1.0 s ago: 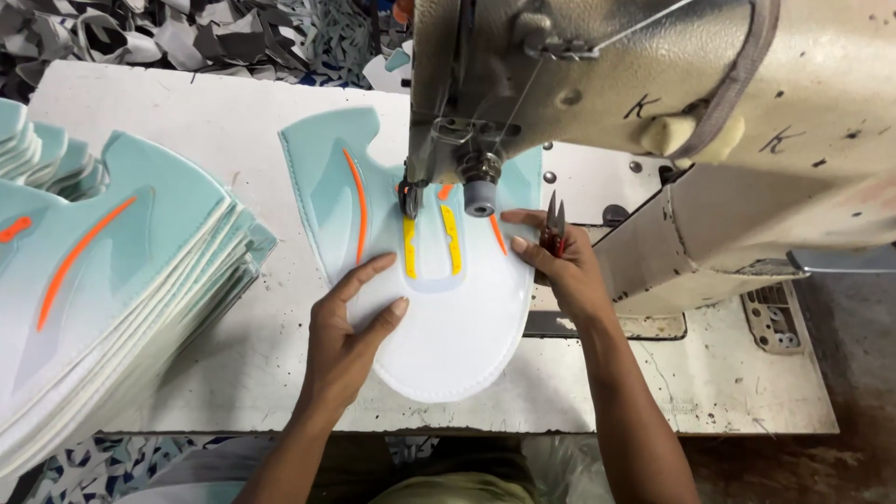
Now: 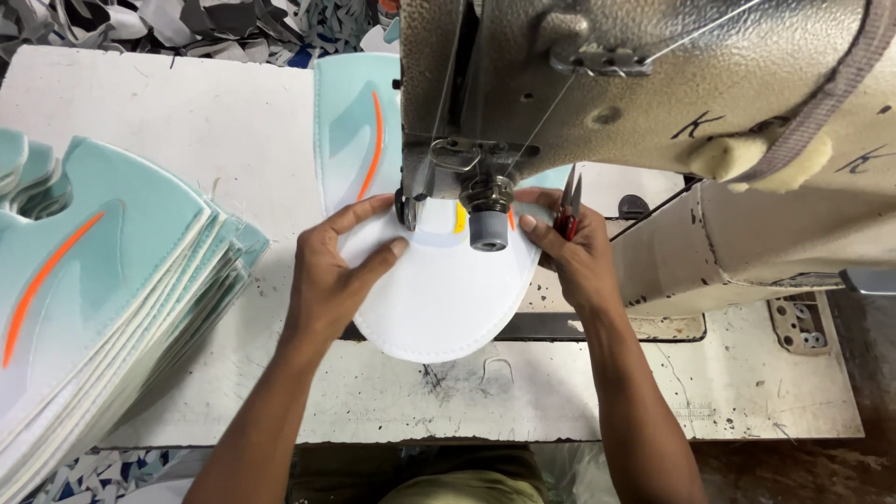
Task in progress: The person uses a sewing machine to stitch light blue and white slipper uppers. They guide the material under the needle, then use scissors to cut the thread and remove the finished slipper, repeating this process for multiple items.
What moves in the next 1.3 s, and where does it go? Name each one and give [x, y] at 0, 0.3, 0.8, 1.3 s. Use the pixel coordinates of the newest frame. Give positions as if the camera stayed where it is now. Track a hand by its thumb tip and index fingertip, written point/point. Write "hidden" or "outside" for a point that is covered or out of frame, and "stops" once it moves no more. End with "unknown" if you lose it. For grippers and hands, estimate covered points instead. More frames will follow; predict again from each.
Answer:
light blue and white slipper upper: [435, 217] [439, 224] [453, 232] [463, 252]
red-handled thread scissors: [568, 210] [559, 265] [498, 349] hidden
left hand: [405, 246]/[392, 201] [390, 233]/[392, 188] [399, 327]/[324, 280] [419, 296]/[393, 243]
right hand: [521, 218]/[518, 196] [511, 271]/[501, 258] [463, 342]/[463, 306] [586, 279]/[584, 262]

